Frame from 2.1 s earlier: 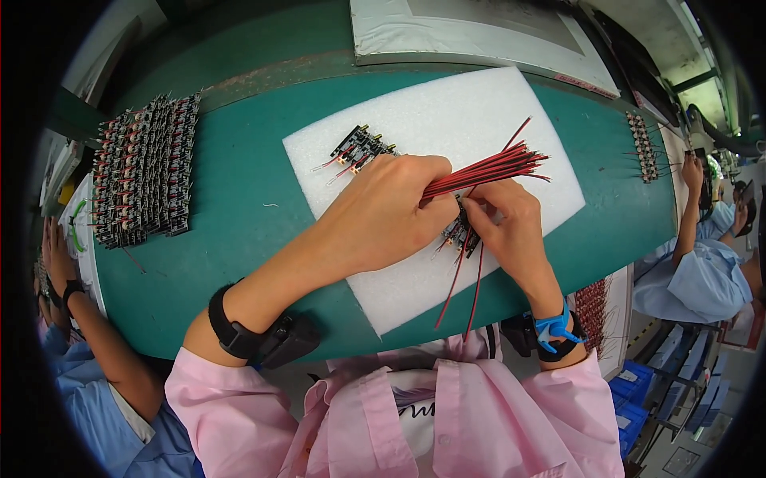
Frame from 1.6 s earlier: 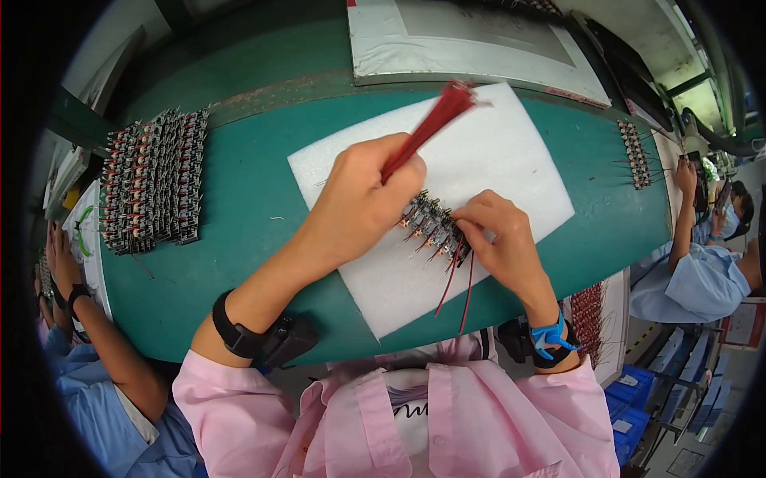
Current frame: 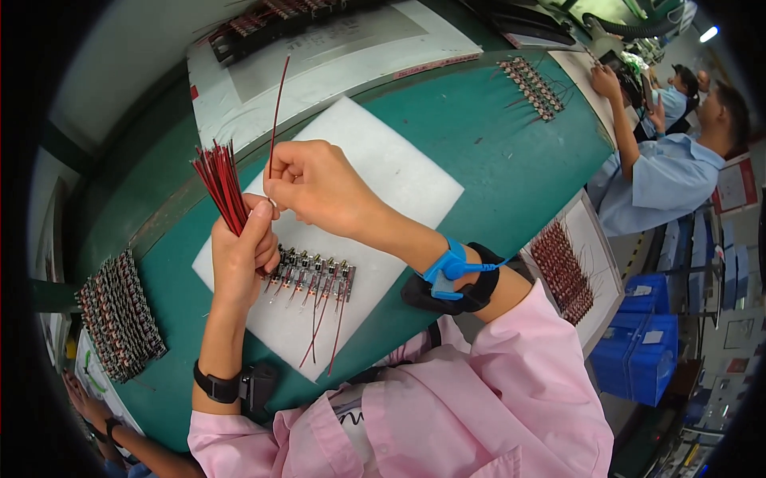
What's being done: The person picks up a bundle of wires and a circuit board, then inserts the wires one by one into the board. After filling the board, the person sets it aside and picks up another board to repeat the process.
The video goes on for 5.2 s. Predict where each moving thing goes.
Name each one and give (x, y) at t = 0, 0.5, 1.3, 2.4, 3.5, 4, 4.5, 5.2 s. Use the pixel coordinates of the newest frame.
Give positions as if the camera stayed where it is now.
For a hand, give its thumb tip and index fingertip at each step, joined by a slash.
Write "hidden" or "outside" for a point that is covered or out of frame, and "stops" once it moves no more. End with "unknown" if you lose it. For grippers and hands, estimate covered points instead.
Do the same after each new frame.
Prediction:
bundle of red and black wires: (227, 197) (242, 201) (258, 209) (307, 228) hidden (277, 205) (213, 212) (229, 207)
red and black wire: (276, 119) (279, 139) (263, 170) (307, 182) (317, 211) (322, 214) (325, 264) (332, 331)
left hand: (260, 196)/(273, 216) (277, 212)/(287, 224) (281, 236)/(295, 249) (296, 253)/(296, 257) unknown
right hand: (271, 187)/(278, 191) (282, 195)/(291, 206) (289, 225)/(293, 228) (319, 243)/(320, 239) (335, 246)/(344, 245) (337, 248)/(335, 241) (331, 250)/(322, 243) (340, 253)/(322, 250)

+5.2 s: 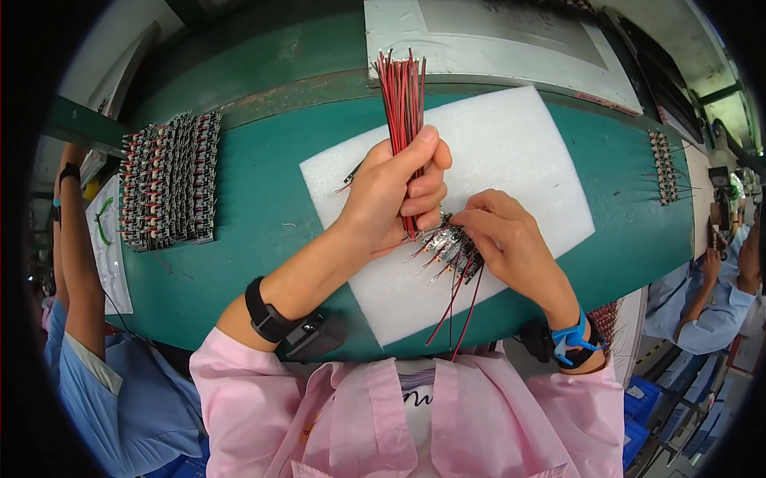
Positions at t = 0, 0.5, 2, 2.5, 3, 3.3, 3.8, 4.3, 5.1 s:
bundle of red and black wires: (405, 125) (387, 124) (430, 131) (448, 151) (446, 148) stops
red and black wire: (448, 308) (413, 272) stops
red and black wire: hidden hidden (480, 90) (500, 155) (492, 162) (494, 163) (490, 166) (486, 175) (478, 190)
left hand: (429, 125)/(441, 165) (404, 111)/(428, 138) (437, 164)/(433, 174) (441, 188)/(429, 190) (438, 182)/(418, 187) stops
right hand: (476, 230)/(462, 219) (478, 227)/(460, 219) (450, 155)/(454, 163) (462, 209)/(465, 208) stops

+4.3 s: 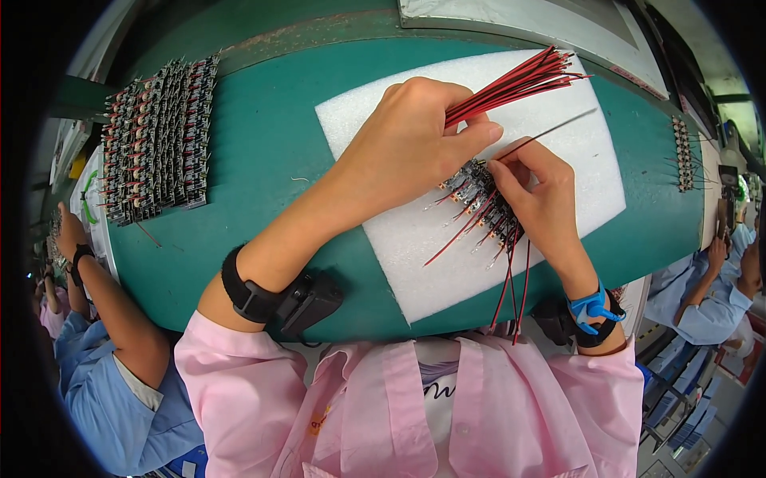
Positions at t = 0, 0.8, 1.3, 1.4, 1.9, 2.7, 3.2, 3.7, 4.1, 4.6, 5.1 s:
bundle of red and black wires: (497, 93) (500, 91) (456, 40) (427, 30) (348, 4) (436, 44) (467, 55) (484, 83) (501, 108) (477, 78) (482, 74)
red and black wire: (545, 133) (535, 148) (529, 130) (523, 129) (518, 158) (467, 255) stops
red and black wire: hidden hidden hidden hidden hidden hidden (552, 28) (551, 52) (547, 57) (528, 92) (531, 96)
left hand: (492, 133)/(469, 135) (489, 131)/(462, 138) (480, 84)/(454, 98) (475, 60)/(455, 80) outside/(416, 17) (472, 27)/(505, 60) (478, 85)/(473, 113) (480, 115)/(463, 131) (484, 132)/(464, 136) (465, 123)/(443, 133) (474, 119)/(449, 127)
right hand: (497, 167)/(504, 167) (500, 168)/(502, 163) (501, 166)/(503, 165) (501, 168)/(502, 166) (500, 173)/(497, 165) (468, 91)/(475, 110) (511, 93)/(509, 107) (496, 111)/(500, 123) (495, 127)/(487, 123) (489, 153)/(499, 158) (486, 153)/(496, 156)

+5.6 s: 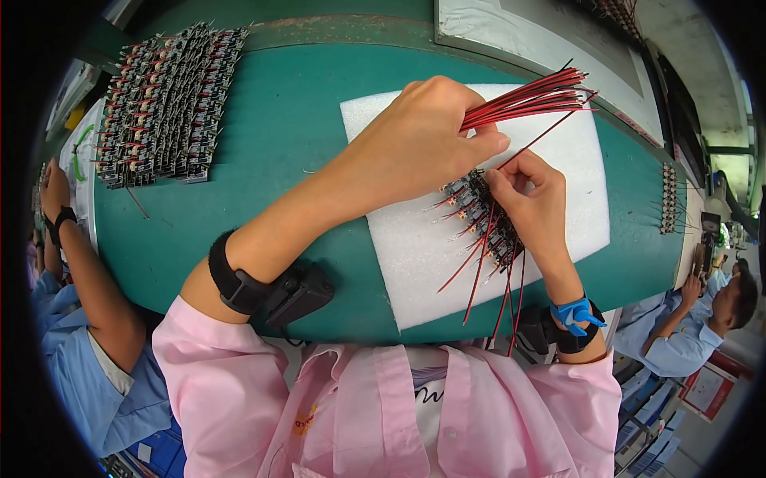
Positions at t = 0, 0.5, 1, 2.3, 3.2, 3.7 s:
bundle of red and black wires: (515, 103) (517, 106) (439, 28) (449, 39) (505, 95) (497, 95)
red and black wire: (548, 130) (548, 136) (518, 165) (464, 255) stops
red and black wire: hidden hidden hidden (481, 66) (554, 60) (557, 102)
left hand: (497, 140)/(464, 143) (502, 143)/(474, 138) (486, 48)/(478, 90) (495, 73)/(486, 101) (499, 132)/(483, 144) (490, 145)/(471, 149)
right hand: (492, 174)/(501, 182) (492, 175)/(502, 183) (493, 180)/(499, 179) (488, 132)/(486, 146) (515, 120)/(509, 122) (498, 148)/(503, 150)

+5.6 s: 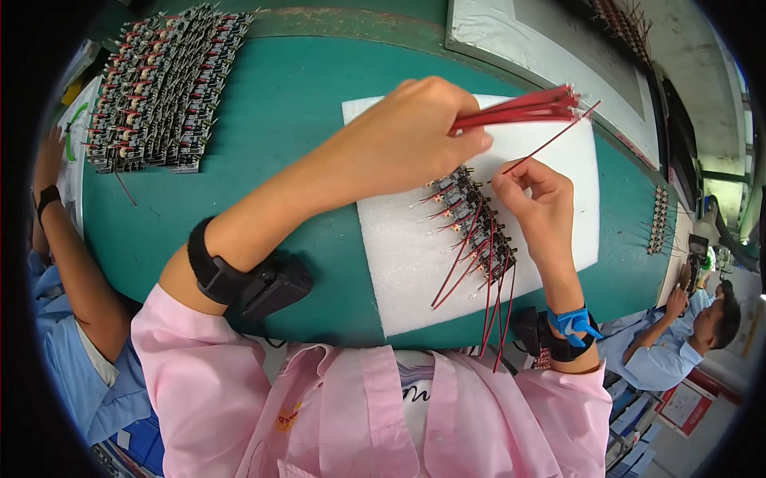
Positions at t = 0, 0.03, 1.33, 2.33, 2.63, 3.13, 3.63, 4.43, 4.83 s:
bundle of red and black wires: (505, 111) (502, 103) (509, 112) (492, 81) (395, 21) (449, 58) (444, 40) (483, 97) (458, 53)
red and black wire: (548, 141) (547, 138) (529, 139) (531, 126) (508, 159) (440, 246) stops
red and black wire: hidden hidden hidden hidden hidden hidden (522, 58) (548, 98) (525, 103)
left hand: (482, 146)/(461, 150) (478, 139)/(457, 145) (484, 135)/(454, 141) (489, 110)/(463, 126) (444, 26)/(452, 66) (483, 50)/(504, 81) (476, 70)/(472, 100) (475, 141)/(459, 146) (471, 105)/(445, 119)
right hand: (495, 180)/(495, 185) (493, 181)/(493, 187) (482, 175)/(484, 179) (480, 175)/(483, 173) (480, 182)/(479, 175) (486, 139)/(486, 139) (502, 121)/(499, 136) (487, 134)/(490, 144) (469, 154)/(474, 163)

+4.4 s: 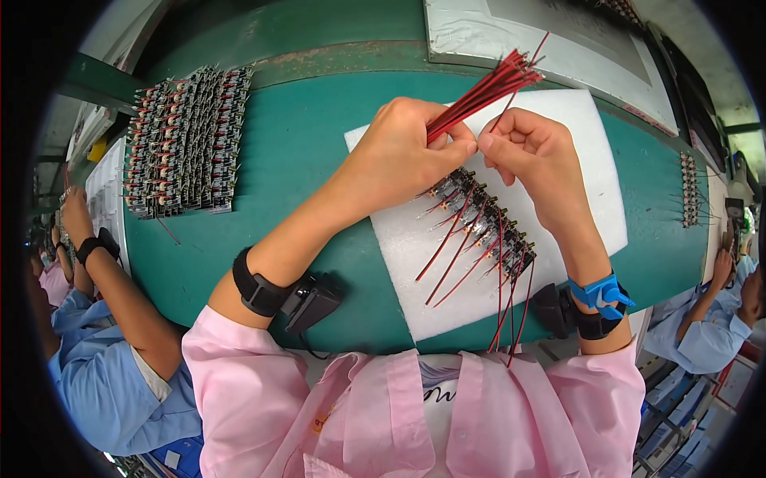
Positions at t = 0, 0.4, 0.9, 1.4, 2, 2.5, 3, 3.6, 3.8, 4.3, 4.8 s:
bundle of red and black wires: (470, 103) (436, 67) (445, 73) (454, 74) (460, 76) (461, 76) (432, 59) (443, 63) (411, 45) (434, 62) (463, 93)
red and black wire: (517, 90) (509, 99) (500, 99) (495, 97) (506, 104) (520, 118) (502, 130) (421, 212) stops
red and black wire: hidden hidden hidden hidden hidden hidden hidden (464, 56) (497, 47) (508, 55) (524, 60)
left hand: (470, 147)/(459, 154) (459, 114)/(440, 131) (462, 115)/(440, 131) (463, 115)/(445, 132) (464, 116)/(448, 128) (465, 117)/(448, 125) (455, 91)/(452, 116) (478, 60)/(505, 93) (445, 50)/(472, 82) (466, 100)/(456, 111) (464, 131)/(450, 139)
right hand: (482, 137)/(488, 146) (475, 159)/(482, 167) (474, 159)/(482, 170) (470, 155)/(481, 166) (474, 156)/(483, 169) (477, 160)/(482, 170) (476, 169)/(478, 168) (467, 124)/(468, 130) (475, 110)/(477, 128) (474, 112)/(471, 122) (480, 117)/(480, 125)

